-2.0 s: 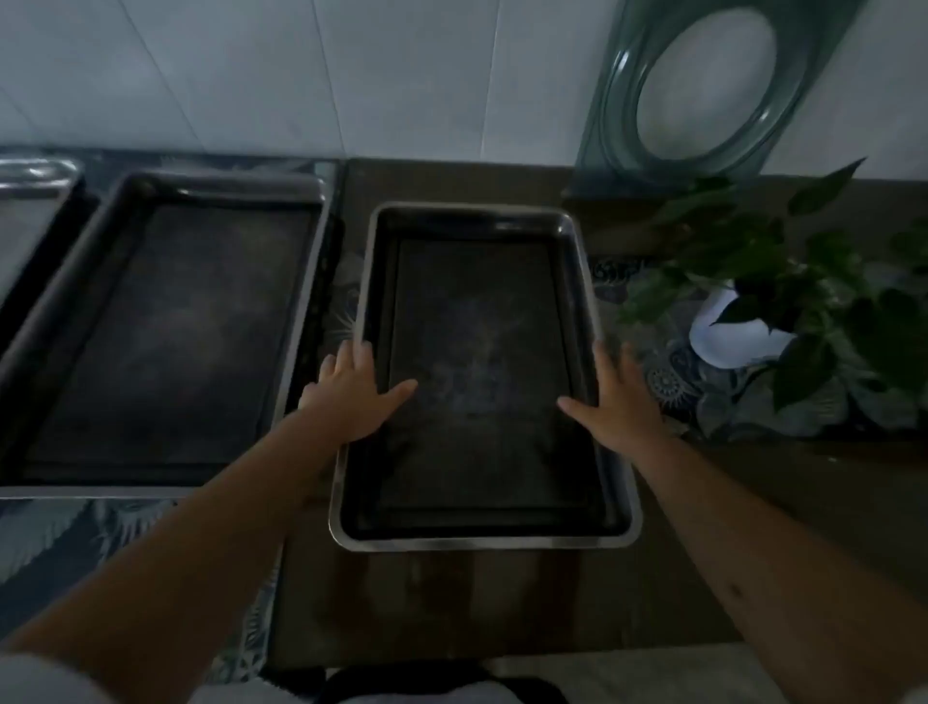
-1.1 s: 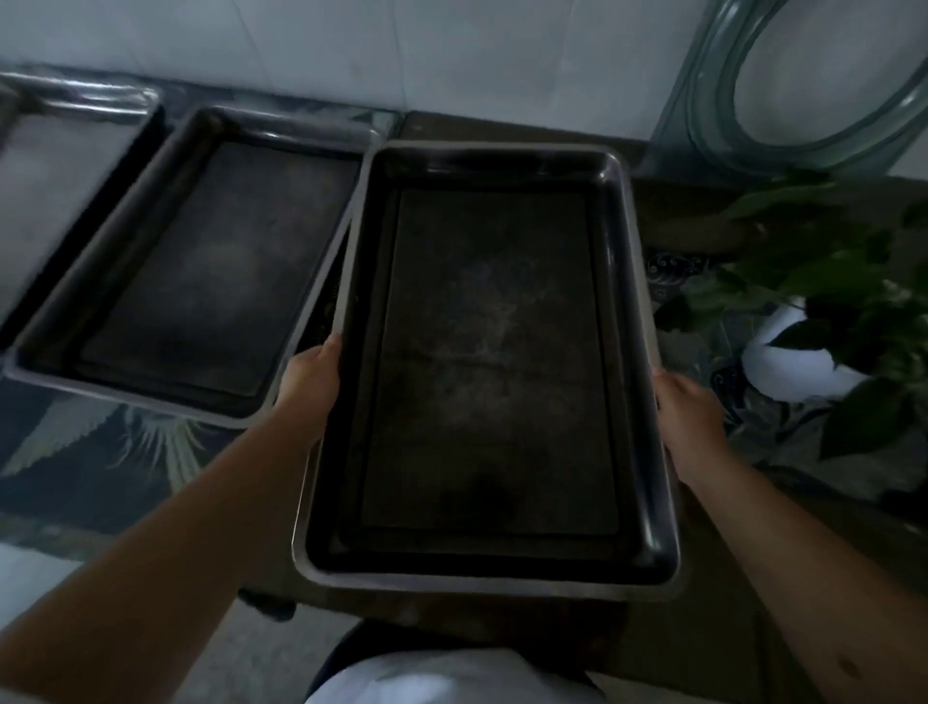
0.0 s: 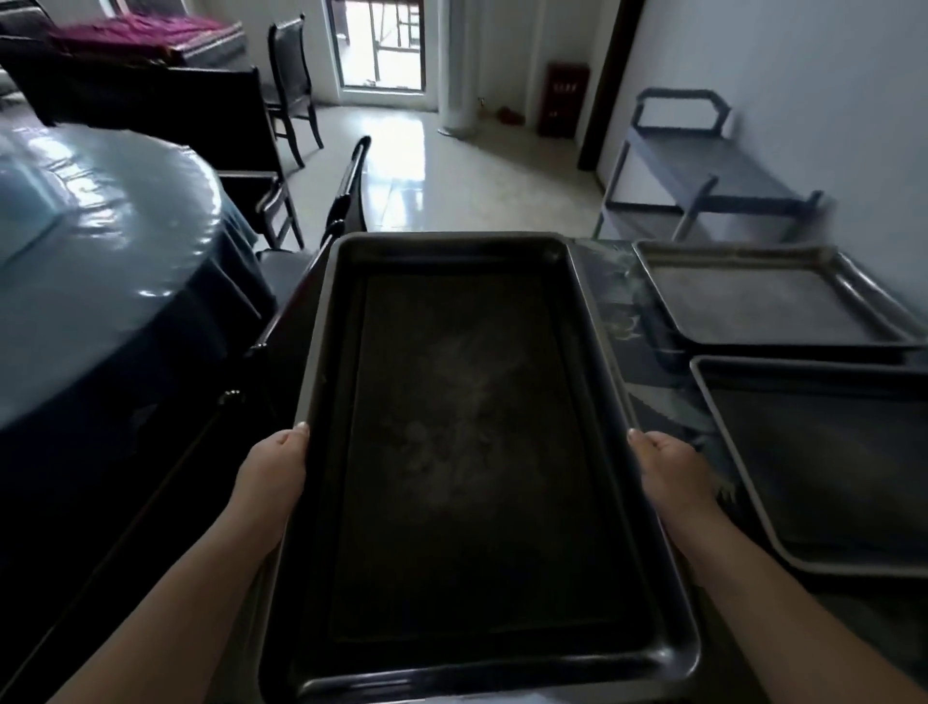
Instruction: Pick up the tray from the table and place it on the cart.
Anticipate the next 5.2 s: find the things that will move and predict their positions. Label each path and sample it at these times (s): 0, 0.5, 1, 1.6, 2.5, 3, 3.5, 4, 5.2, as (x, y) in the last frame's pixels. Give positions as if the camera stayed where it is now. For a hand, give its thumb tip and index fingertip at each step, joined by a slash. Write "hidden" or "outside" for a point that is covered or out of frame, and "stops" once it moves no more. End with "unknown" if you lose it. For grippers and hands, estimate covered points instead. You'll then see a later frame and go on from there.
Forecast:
dark metal tray: (464, 428) (443, 370) (456, 286) (468, 216) (567, 190) (632, 199) (656, 202) (663, 208) (683, 209)
left hand: (305, 422)/(328, 453) (312, 325)/(323, 356) (364, 217)/(372, 243) (398, 129)/(403, 145) (522, 96)/(520, 107) (599, 94)/(594, 104) (627, 110)/(624, 120) (639, 125)/(641, 134) (662, 145)/(669, 149)
right hand: (633, 431)/(632, 466) (571, 348)/(577, 376) (557, 229)/(562, 247) (541, 161)/(539, 176) (615, 143)/(607, 151) (657, 143)/(644, 151) (717, 147)/(710, 159) (740, 157)/(737, 167) (772, 196)/(769, 191)

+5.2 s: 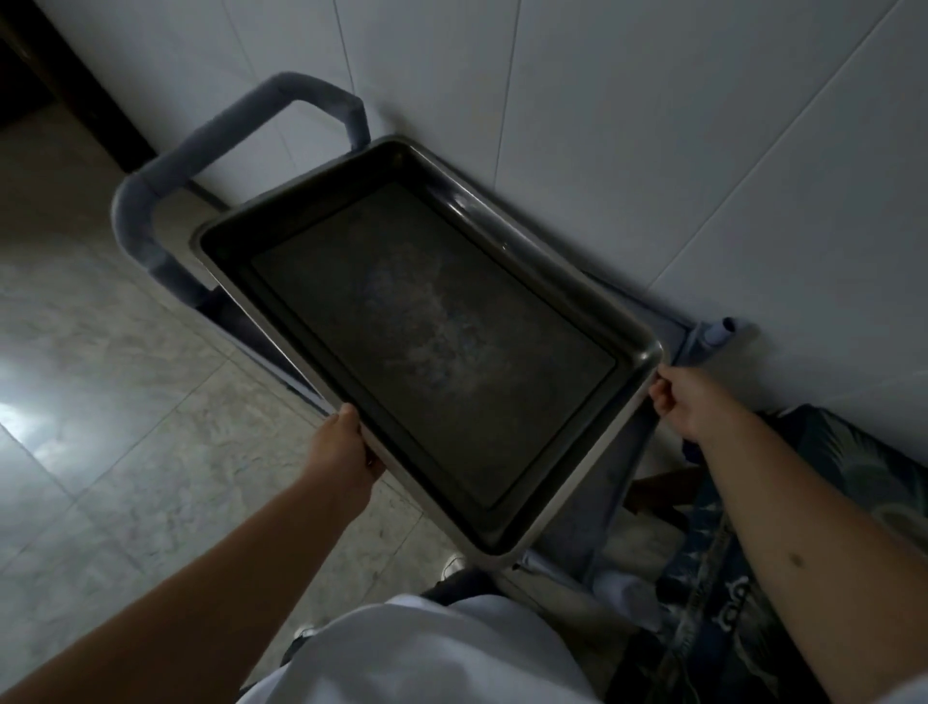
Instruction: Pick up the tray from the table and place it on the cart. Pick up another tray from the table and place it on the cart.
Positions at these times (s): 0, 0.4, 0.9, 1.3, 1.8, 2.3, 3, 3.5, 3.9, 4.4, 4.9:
dark metal tray: (432, 331) (450, 331) (457, 324) (446, 311) (483, 337) stops
left hand: (351, 408)/(377, 411) (408, 430)/(419, 445) (420, 419)/(416, 453) (377, 414)/(372, 394) (350, 577)/(410, 462) outside unknown
right hand: (658, 372)/(654, 374) (671, 343)/(667, 362) (673, 345)/(666, 361) (577, 450)/(605, 428) (383, 653)/(522, 622) outside unknown

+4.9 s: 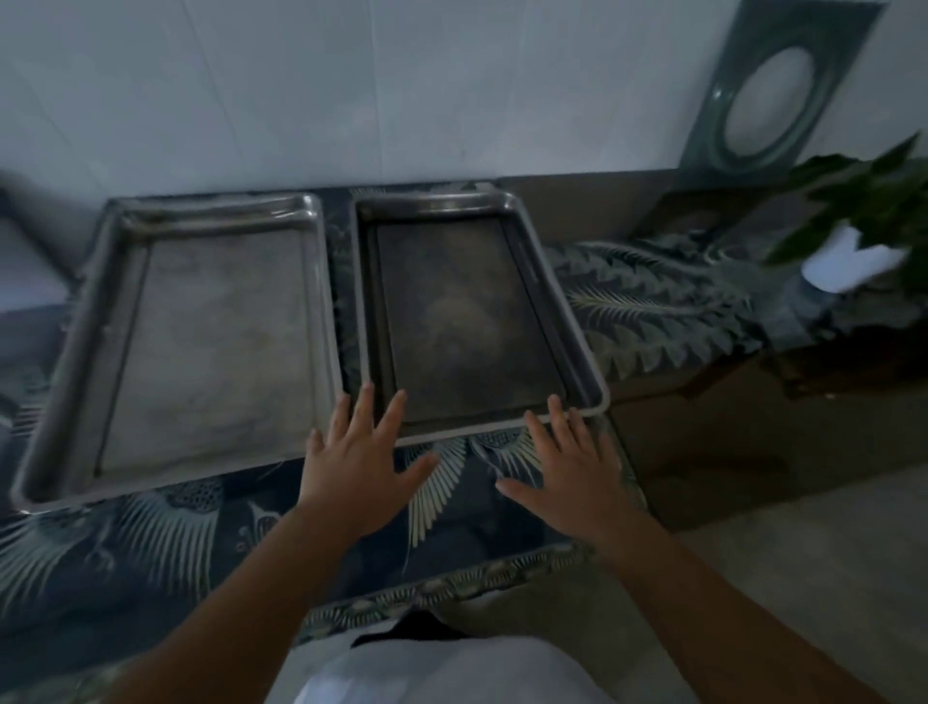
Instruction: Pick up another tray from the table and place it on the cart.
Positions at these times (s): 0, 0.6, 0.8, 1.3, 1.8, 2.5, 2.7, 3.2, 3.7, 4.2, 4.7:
dark metal tray: (464, 308) (467, 304) (471, 310) (501, 376) (504, 403) (484, 397) (418, 440) outside outside outside outside
left hand: (437, 453)/(399, 387) (442, 403)/(393, 387) (452, 424)/(402, 407) (424, 457)/(404, 470) (399, 461)/(411, 486) (360, 503)/(388, 519) (288, 614)/(323, 622) outside unknown
right hand: (501, 477)/(527, 407) (561, 400)/(579, 364) (574, 404)/(587, 369) (623, 421)/(632, 399) (630, 407)/(632, 431) (634, 354)/(632, 380) (568, 368)/(573, 391) (238, 601)/(297, 599) outside outside outside

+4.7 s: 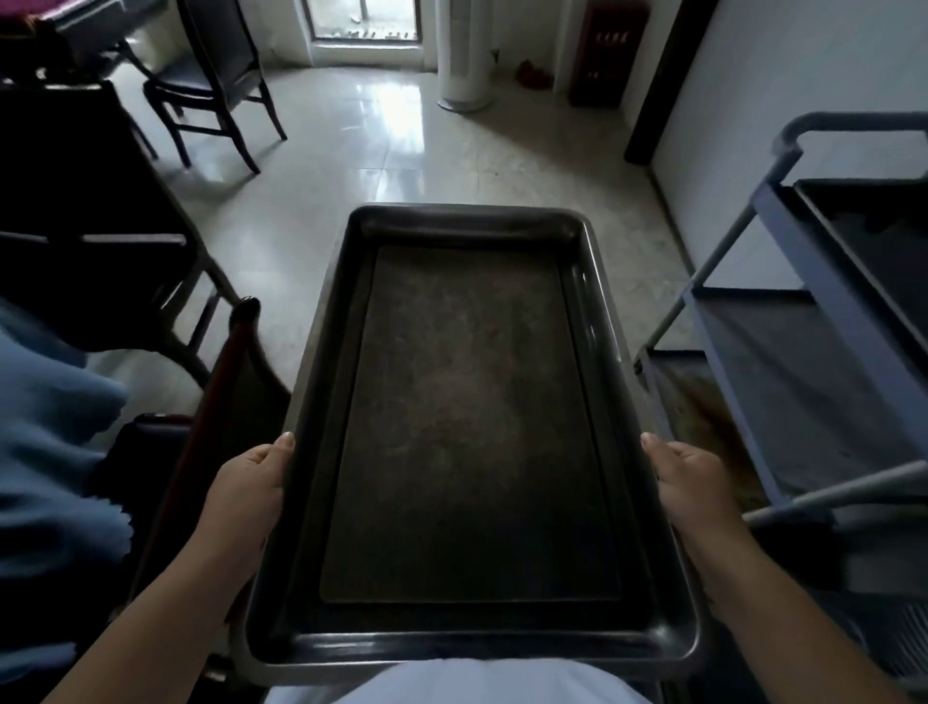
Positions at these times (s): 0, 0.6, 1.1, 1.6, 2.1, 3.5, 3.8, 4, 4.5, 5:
dark metal tray: (468, 418) (549, 219) (620, 205) (688, 236) (726, 300) (721, 354) (717, 349) (719, 350) (709, 338) (734, 338)
left hand: (294, 432)/(316, 465) (444, 199)/(440, 228) (541, 175)/(525, 196) (630, 224)/(608, 231) (680, 278)/(661, 283) unknown
right hand: (645, 431)/(646, 475) (655, 327)/(644, 349) (684, 320)/(665, 336) (714, 353)/(684, 356) (743, 404)/(717, 406) (775, 422)/(764, 433) (791, 415)/(779, 422) (805, 412)/(793, 423) (658, 381)/(669, 383) (736, 437)/(758, 429)

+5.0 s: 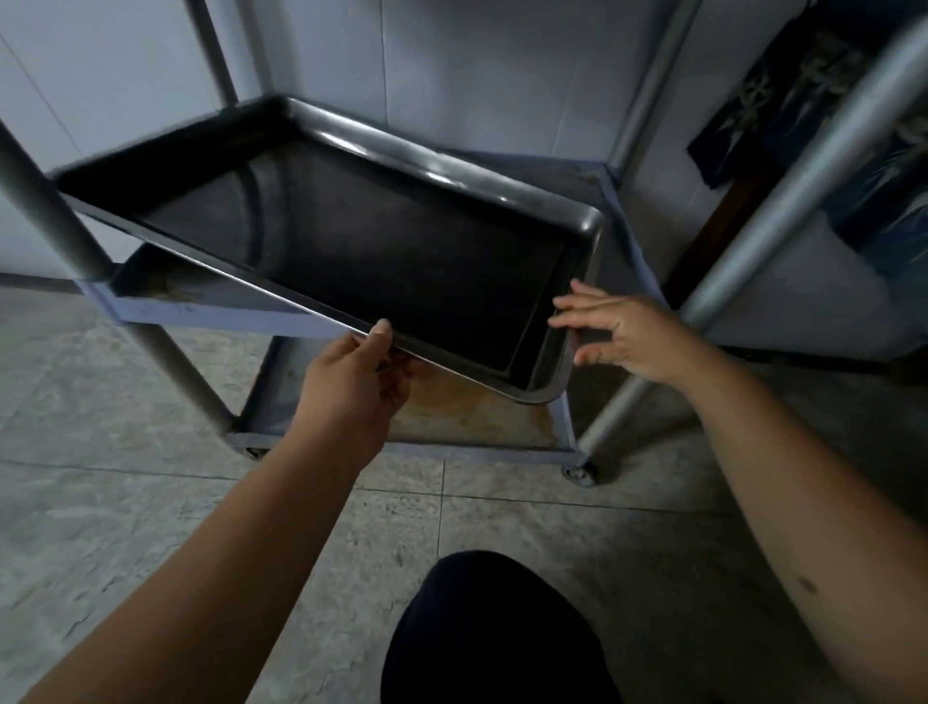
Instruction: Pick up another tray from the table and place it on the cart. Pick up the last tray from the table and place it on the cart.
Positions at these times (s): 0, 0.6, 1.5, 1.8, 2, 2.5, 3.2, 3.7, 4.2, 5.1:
dark metal tray: (362, 240) (394, 225) (416, 214) (423, 220) stops
left hand: (385, 326)/(398, 336) (434, 315)/(433, 285) (462, 278)/(454, 281) (473, 314)/(456, 242) (435, 328)/(421, 249) unknown
right hand: (572, 362)/(552, 315) (528, 331)/(531, 322) (561, 291)/(563, 286) (536, 303)/(560, 266) (474, 318)/(511, 246) (470, 96)/(612, 66) unknown

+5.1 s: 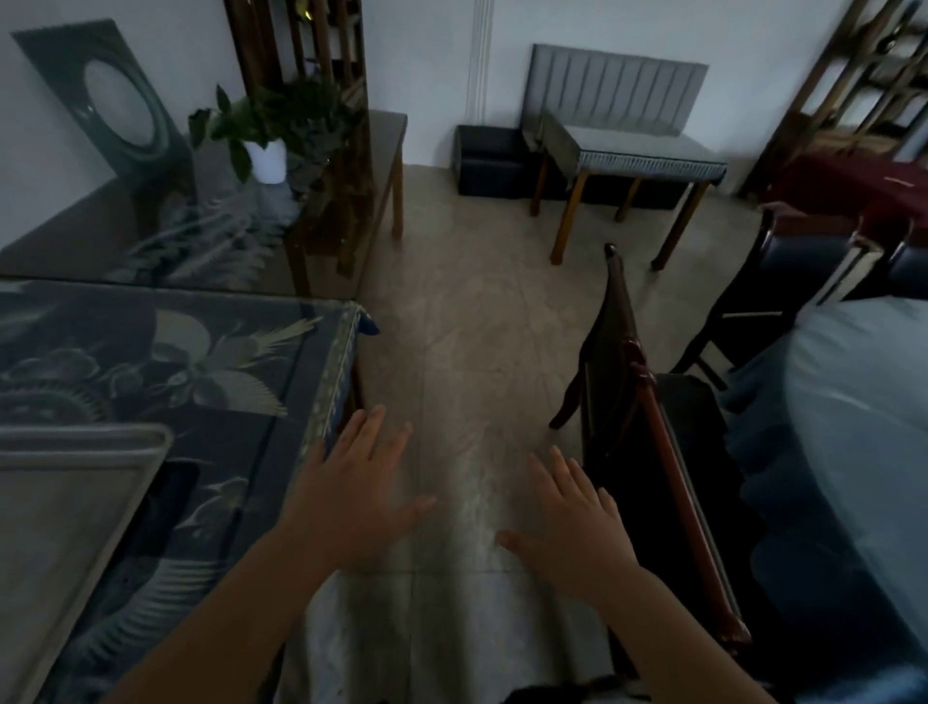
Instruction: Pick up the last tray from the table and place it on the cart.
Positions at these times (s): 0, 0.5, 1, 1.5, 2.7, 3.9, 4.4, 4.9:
shiny silver metal tray: (51, 537) (51, 537) (51, 537) (51, 537) (22, 513) (49, 685) outside outside
left hand: (435, 490)/(405, 413) (332, 375)/(274, 356) (195, 540)/(81, 607) (103, 569)/(29, 601) outside outside outside outside
right hand: (498, 526)/(535, 449) (379, 392)/(367, 341) (247, 489)/(170, 466) (178, 494)/(130, 471) (142, 431)/(163, 425) (62, 522)/(89, 532) outside outside

